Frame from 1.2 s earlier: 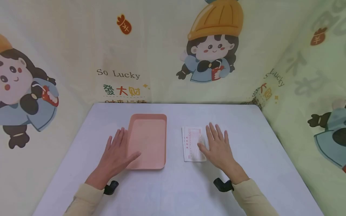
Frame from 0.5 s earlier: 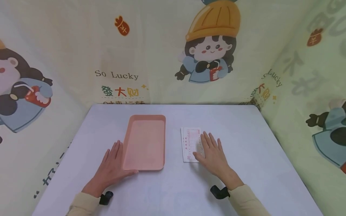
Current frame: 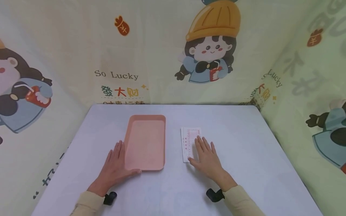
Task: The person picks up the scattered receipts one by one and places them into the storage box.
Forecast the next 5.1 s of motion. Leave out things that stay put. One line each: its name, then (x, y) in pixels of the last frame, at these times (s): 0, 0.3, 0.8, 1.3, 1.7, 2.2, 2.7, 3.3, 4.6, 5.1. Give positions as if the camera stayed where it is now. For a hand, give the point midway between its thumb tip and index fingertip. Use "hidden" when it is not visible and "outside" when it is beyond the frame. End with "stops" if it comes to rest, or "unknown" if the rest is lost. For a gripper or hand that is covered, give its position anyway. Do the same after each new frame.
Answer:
white receipt with red print: (191, 145) (191, 145) (191, 145) (192, 144) (192, 145) (190, 145) (190, 145) (191, 143) (177, 135) (166, 136)
right hand: (193, 150) (188, 152) (186, 156) (187, 158) (187, 160) (186, 160) (186, 161) (188, 154) (175, 144) (163, 145)

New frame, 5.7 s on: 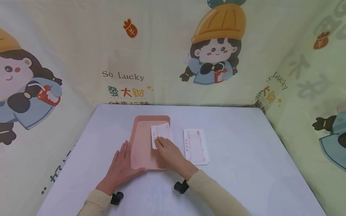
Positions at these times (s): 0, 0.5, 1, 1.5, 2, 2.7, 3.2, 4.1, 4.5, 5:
right hand: (157, 148) (152, 149) (148, 151) (153, 148) (164, 146) (183, 147) (190, 150) (191, 155) (189, 158) (190, 159)

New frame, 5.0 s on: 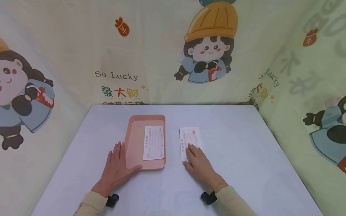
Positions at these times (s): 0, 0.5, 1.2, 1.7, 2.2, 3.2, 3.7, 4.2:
white receipt with red print: (190, 145) (190, 144) (191, 144) (190, 144) (191, 142) (188, 140) (183, 138) (183, 137)
right hand: (185, 157) (184, 158) (186, 157) (186, 156) (187, 154) (188, 146) (186, 142) (184, 138)

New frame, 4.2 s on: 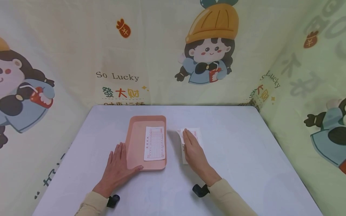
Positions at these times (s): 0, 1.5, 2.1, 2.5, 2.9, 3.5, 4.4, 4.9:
white receipt with red print: (184, 138) (155, 141) (155, 145) stops
right hand: (184, 139) (147, 150) (150, 152) (165, 147) (183, 148) (189, 154) (187, 158) (186, 159)

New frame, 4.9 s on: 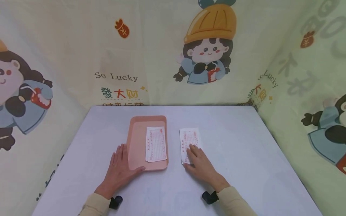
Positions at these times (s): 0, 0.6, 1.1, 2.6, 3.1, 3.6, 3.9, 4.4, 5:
white receipt with red print: (190, 146) (190, 145) (190, 147) (190, 144) (190, 140) (183, 134) (176, 134) (163, 137) (158, 135)
right hand: (185, 159) (188, 158) (187, 161) (189, 155) (190, 150) (184, 146) (176, 145) (162, 148) (152, 148)

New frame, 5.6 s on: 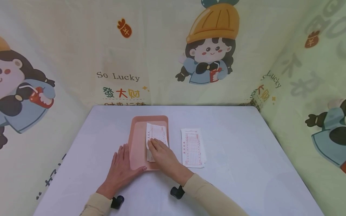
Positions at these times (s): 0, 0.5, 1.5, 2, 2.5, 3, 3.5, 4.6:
right hand: (150, 149) (150, 152) (165, 145) (176, 146) (186, 148) (191, 151) (190, 156) (187, 160)

